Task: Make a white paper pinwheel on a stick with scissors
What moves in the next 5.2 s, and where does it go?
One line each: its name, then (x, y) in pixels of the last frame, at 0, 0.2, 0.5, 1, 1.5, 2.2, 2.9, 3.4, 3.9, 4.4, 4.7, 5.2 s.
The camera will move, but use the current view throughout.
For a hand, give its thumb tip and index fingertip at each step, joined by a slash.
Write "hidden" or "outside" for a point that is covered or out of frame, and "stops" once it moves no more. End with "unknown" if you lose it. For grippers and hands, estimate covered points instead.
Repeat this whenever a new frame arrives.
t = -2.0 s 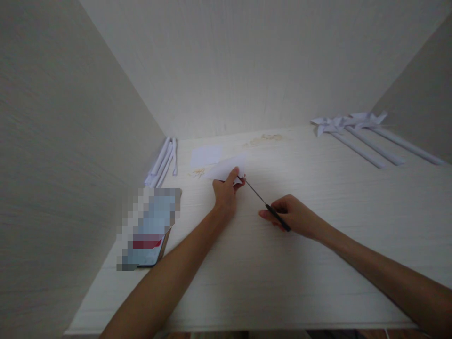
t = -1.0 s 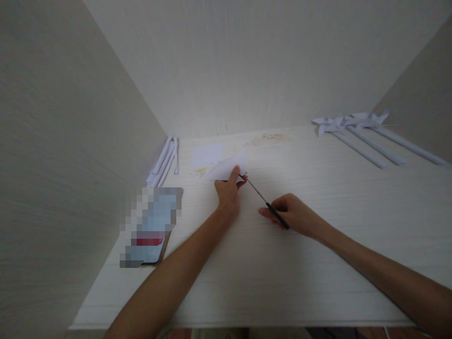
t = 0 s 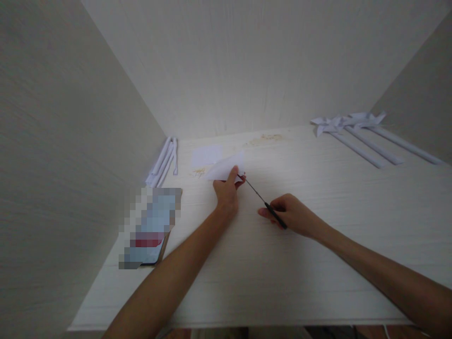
black-handled scissors: (266, 203) (265, 203) (274, 188) (284, 184) (284, 181) (281, 181) (274, 158) (266, 156) (269, 155) stops
white pinwheel paper: (227, 168) (227, 168) (228, 164) (258, 169) (256, 173) (245, 171) (233, 171) (233, 170) (244, 176) (255, 180) (241, 173) (247, 173)
left hand: (238, 166)/(237, 170) (237, 166)/(236, 169) (240, 167)/(236, 170) (270, 184)/(263, 185) (253, 174)/(251, 173) (245, 173)/(239, 170) (233, 172)/(226, 169) (233, 172)/(227, 170) (243, 176)/(237, 173) (253, 182)/(247, 179) (242, 174)/(236, 172) (245, 176)/(243, 175)
right hand: (257, 214)/(276, 223) (257, 215)/(278, 222) (261, 204)/(271, 210) (267, 194)/(270, 196) (267, 197)/(272, 200) (265, 198)/(268, 198) (281, 164)/(284, 165) (273, 160)/(273, 159) (268, 172)/(265, 175) (270, 175)/(270, 179) (268, 182)/(272, 170) (257, 189)/(258, 189)

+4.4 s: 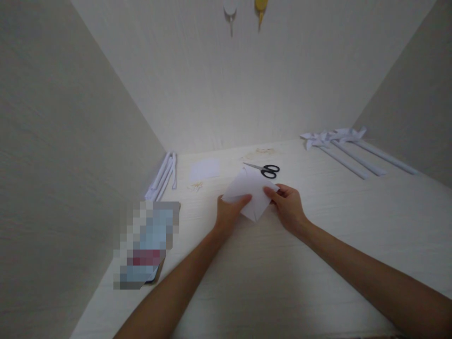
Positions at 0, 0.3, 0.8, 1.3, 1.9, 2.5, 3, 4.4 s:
white pinwheel paper: (251, 193) (238, 186) (244, 186) (249, 191) (251, 191) (252, 191) (255, 192) (253, 206)
left hand: (250, 195)/(245, 192) (239, 188)/(234, 185) (242, 189)/(240, 188) (249, 192)/(248, 190) (253, 194)/(249, 193) (253, 191)/(249, 188) (255, 193)/(252, 188) (252, 205)/(247, 193)
right hand: (265, 188)/(266, 191) (264, 194)/(267, 184) (254, 201)/(255, 202) (256, 196)/(256, 199) (256, 194)/(258, 200) (256, 193)/(259, 194) (258, 193)/(272, 189) (255, 206)/(259, 192)

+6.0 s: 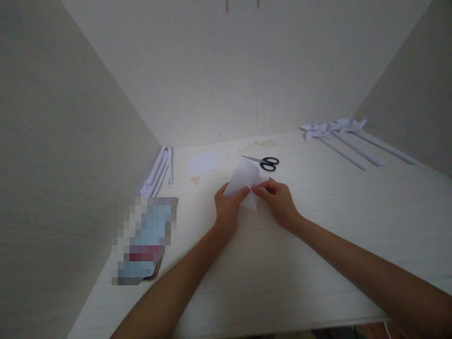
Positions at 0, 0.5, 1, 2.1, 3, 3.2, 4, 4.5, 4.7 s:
white pinwheel paper: (247, 186) (249, 185) (249, 193) (251, 197) (251, 207) (251, 206) (241, 188) (248, 188) (248, 188)
left hand: (249, 187)/(243, 184) (251, 189)/(243, 185) (247, 187)/(246, 182) (250, 194)/(242, 185) (249, 209)/(248, 192) (250, 208)/(248, 191) (239, 187)/(229, 179) (248, 189)/(237, 181) (249, 190)/(239, 181)
right hand: (253, 188)/(254, 192) (253, 187)/(256, 192) (253, 190)/(262, 188) (253, 194)/(260, 174) (253, 206)/(251, 181) (252, 205)/(252, 181) (252, 197)/(251, 194) (251, 190)/(253, 194) (251, 190)/(252, 194)

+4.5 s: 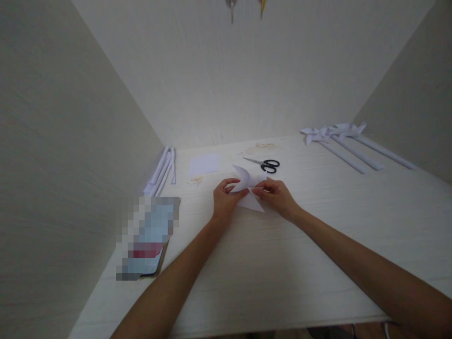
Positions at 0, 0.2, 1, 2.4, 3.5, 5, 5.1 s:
white pinwheel paper: (249, 188) (250, 189) (251, 192) (251, 197) (237, 182) (249, 184) (249, 184)
left hand: (250, 190)/(239, 181) (251, 191)/(241, 182) (253, 192)/(243, 177) (250, 196)/(245, 179) (234, 180)/(221, 172) (247, 186)/(231, 175) (248, 186)/(232, 176)
right hand: (253, 190)/(254, 194) (252, 190)/(253, 194) (252, 191)/(256, 195) (254, 196)/(262, 180) (256, 193)/(255, 171) (253, 189)/(255, 191) (253, 189)/(256, 191)

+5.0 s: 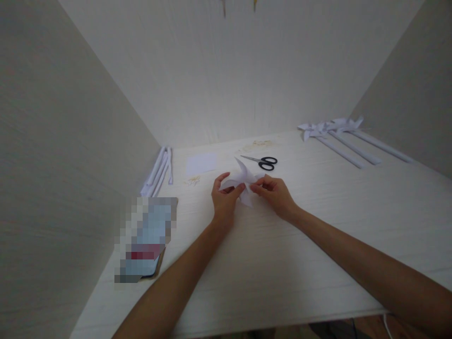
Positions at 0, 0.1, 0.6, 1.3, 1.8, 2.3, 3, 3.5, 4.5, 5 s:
white pinwheel paper: (246, 183) (247, 183) (248, 183) (248, 182) (249, 182) (250, 182) (248, 193) stops
left hand: (244, 185)/(229, 174) (245, 185)/(230, 174) (247, 186)/(232, 176) (248, 185)/(233, 176) (249, 185)/(233, 174) (249, 186)/(235, 174) (233, 181)/(241, 186) (249, 198)/(250, 199) stops
right hand: (251, 187)/(253, 189) (251, 187)/(253, 189) (251, 186)/(255, 189) (251, 185)/(256, 189) (251, 185)/(257, 187) (253, 186)/(261, 172) (252, 193)/(257, 175) (251, 198)/(255, 176) (256, 185)/(265, 170) (268, 173)/(277, 166)

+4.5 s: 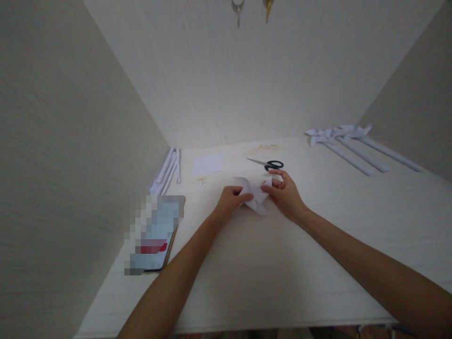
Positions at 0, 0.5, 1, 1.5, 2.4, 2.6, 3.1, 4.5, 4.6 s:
white pinwheel paper: (254, 195) (255, 195) (248, 191) (251, 215) (239, 199) (236, 186) (240, 185) (248, 189) (248, 189)
left hand: (254, 196)/(254, 198) (254, 197)/(254, 198) (248, 193)/(248, 193) (245, 215)/(250, 208) (236, 200)/(241, 195) (237, 189)/(237, 185) (241, 187)/(240, 193) (246, 193)/(240, 203) (246, 193)/(240, 203)
right hand: (263, 187)/(271, 173) (275, 176)/(284, 170) (265, 185)/(271, 178) (219, 179)/(222, 180) (214, 171)/(216, 173) (246, 171)/(248, 170) (259, 195)/(259, 197) (257, 196)/(254, 200) (257, 197)/(255, 201)

